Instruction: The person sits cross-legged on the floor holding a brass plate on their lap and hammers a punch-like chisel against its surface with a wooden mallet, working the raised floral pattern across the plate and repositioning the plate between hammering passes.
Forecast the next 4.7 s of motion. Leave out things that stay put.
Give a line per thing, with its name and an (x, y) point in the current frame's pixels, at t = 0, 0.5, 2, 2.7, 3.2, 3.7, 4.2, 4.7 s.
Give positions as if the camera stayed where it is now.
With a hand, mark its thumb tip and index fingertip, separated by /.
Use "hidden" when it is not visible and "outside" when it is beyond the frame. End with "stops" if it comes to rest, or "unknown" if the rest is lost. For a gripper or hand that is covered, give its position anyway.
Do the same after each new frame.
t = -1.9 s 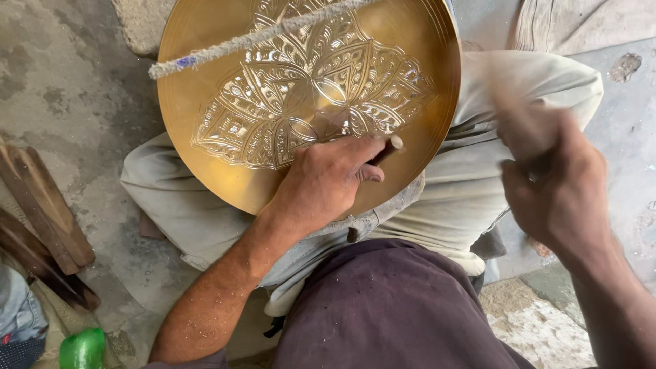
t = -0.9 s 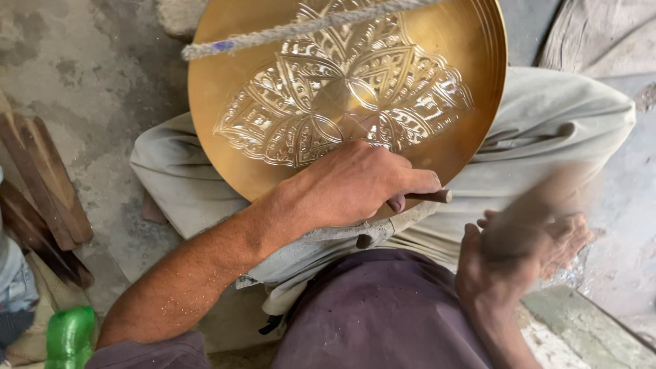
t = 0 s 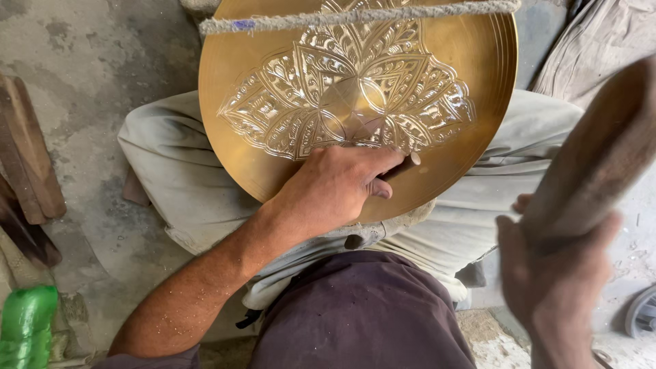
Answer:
small punch chisel: (401, 167) (408, 178) (281, 134) (292, 124) (314, 113) (308, 121) (311, 135) (307, 151)
wooden mallet stick: (579, 174) (515, 227) (547, 40) (418, 24) (494, 15) (462, 40) (445, 64) (439, 73)
left hand: (393, 191)/(405, 162) (393, 194)/(419, 169) (305, 128)/(278, 122) (316, 127)/(292, 121) (323, 124)/(307, 105) (327, 132)/(300, 116) (329, 139)/(305, 129) (329, 149)/(306, 153)
right hand: (509, 226)/(553, 196) (488, 250)/(534, 226) (529, 105)/(570, 40) (460, 8)/outside (506, 46)/outside (476, 62)/outside (505, 61)/outside (482, 65)/(433, 43)

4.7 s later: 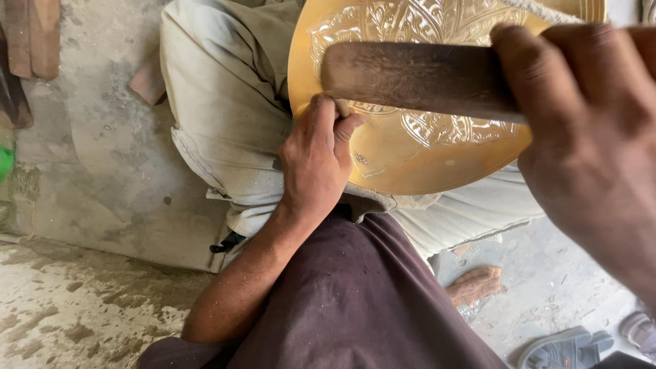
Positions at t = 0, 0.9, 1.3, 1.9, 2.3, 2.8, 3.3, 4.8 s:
small punch chisel: (342, 110) (354, 111) (367, 114) (348, 122) (344, 130) (355, 138) (361, 132) hidden
wooden mallet stick: (502, 84) (517, 101) (521, 115) (514, 114) (499, 105) (501, 119) (523, 109) (515, 137)
left hand: (363, 116)/(340, 111) (371, 123)/(349, 116) (374, 127)/(366, 106) (368, 134)/(345, 124) (365, 138)/(341, 129) (374, 141)/(352, 135) (378, 145)/(357, 134) (386, 160)/(372, 141)
right hand: (540, 92)/(513, 54) (577, 114)/(562, 50) (560, 131)/(558, 72) (564, 131)/(527, 78) (549, 111)/(532, 48) (570, 107)/(536, 74) (562, 118)/(534, 73) (557, 139)/(530, 99)

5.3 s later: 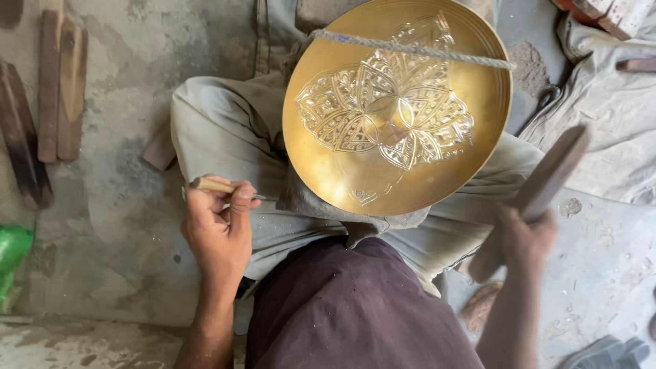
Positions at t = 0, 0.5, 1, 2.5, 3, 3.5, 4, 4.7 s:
small punch chisel: (226, 189) (396, 142) (406, 148) (394, 142) (388, 141) (384, 145) (382, 151) (384, 159)
wooden mallet stick: (531, 202) (496, 207) (496, 191) (546, 144) (534, 138) (510, 152) (510, 175) (541, 184)
left hand: (246, 185)/(230, 182) (405, 149)/(411, 119) (406, 160)/(412, 142) (402, 151)/(397, 135) (397, 153)/(387, 138) (398, 158)/(381, 144) (394, 161)/(381, 149) (389, 170)/(385, 151)
right hand: (499, 203)/(520, 198) (468, 202)/(495, 202) (494, 193)/(510, 176) (511, 168)/(526, 129) (507, 155)/(524, 127) (512, 152)/(512, 133) (504, 160)/(508, 148) (500, 186)/(527, 162)

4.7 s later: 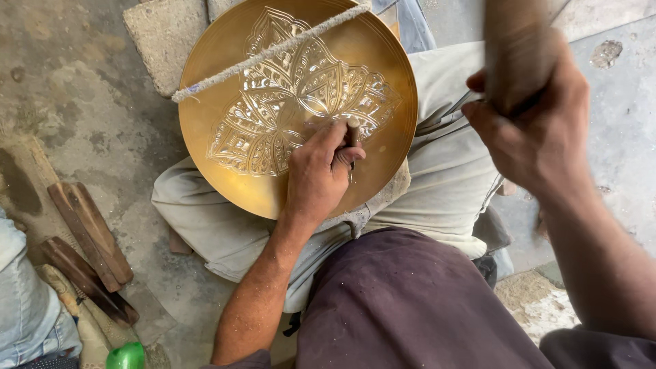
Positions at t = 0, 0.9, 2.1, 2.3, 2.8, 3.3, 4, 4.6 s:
small punch chisel: (354, 138) (378, 146) (338, 152) (339, 153) (346, 152) (353, 155) (371, 166) (393, 173)
wooden mallet stick: (518, 67) (479, 124) (454, 87) (472, 107) (460, 90) (527, 102) (489, 175) (510, 192)
left hand: (365, 146)/(351, 131) (371, 153)/(380, 136) (353, 154)/(340, 152) (352, 155)/(343, 157) (357, 158)/(344, 154) (358, 166)/(352, 152) (373, 174)/(382, 151) (375, 175)/(393, 171)
right hand: (476, 96)/(487, 54) (484, 132)/(484, 111) (453, 84)/(445, 61) (460, 99)/(446, 83) (455, 118)/(459, 92) (479, 129)/(508, 96) (500, 183)/(510, 157) (484, 206)/(514, 187)

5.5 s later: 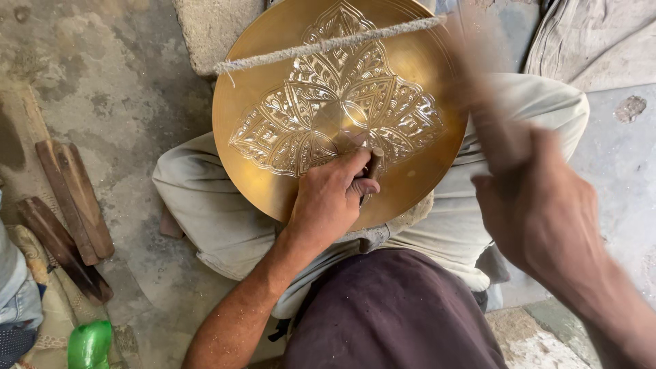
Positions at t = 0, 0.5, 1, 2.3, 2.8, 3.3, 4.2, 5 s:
small punch chisel: (373, 167) (375, 172) (384, 176) (365, 180) (362, 180) (363, 180) (250, 183) (292, 148)
wooden mallet stick: (500, 133) (543, 145) (534, 191) (470, 215) (465, 220) (457, 222) (528, 142) outside
left hand: (379, 182)/(368, 167) (374, 186)/(372, 168) (377, 189)/(384, 175) (361, 191)/(358, 181) (359, 194)/(357, 181) (359, 189)/(359, 177) (264, 175)/(253, 178) (307, 142)/(292, 147)
right hand: (490, 173)/(506, 151) (501, 191)/(539, 160) (495, 216)/(536, 187) (476, 227)/(485, 207) (478, 229)/(481, 218) (471, 229)/(477, 216) (495, 157)/(523, 136) (417, 14)/outside

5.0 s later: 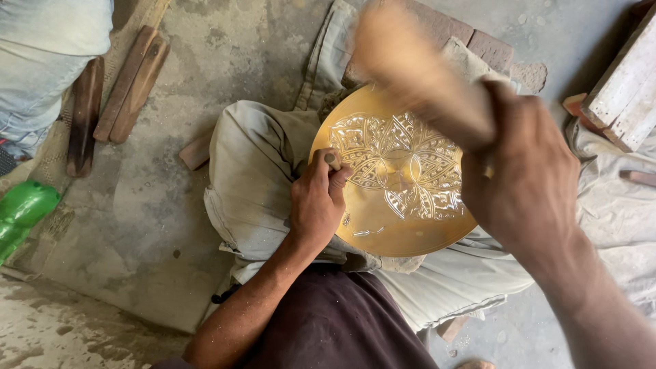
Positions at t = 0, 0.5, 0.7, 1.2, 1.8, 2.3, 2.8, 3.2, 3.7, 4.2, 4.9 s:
small punch chisel: (334, 163) (335, 160) (336, 166) (341, 169) (343, 169) (344, 172) (345, 172) (342, 179) (337, 183) (332, 187) hidden
wooden mallet stick: (466, 113) (451, 131) (466, 146) (466, 163) (476, 166) (464, 170) (464, 149) (463, 164) (447, 168) (438, 169) (441, 176)
left hand: (348, 166)/(335, 162) (351, 170)/(334, 165) (353, 171)/(339, 158) (355, 174)/(347, 158) (355, 178)/(344, 167) (354, 180)/(343, 169) (354, 182)/(346, 172) (355, 186)/(341, 176) (352, 188)/(339, 180) (351, 195)/(332, 192) (349, 204)/(332, 200)
right hand: (483, 141)/(494, 89) (477, 140)/(469, 97) (484, 130)/(470, 115) (497, 165)/(482, 145) (487, 165)/(479, 134) (488, 173)/(475, 149) (484, 157)/(480, 120) (490, 170)/(468, 140) (473, 169)/(458, 137) (464, 161)/(444, 132) (479, 181)/(455, 152)

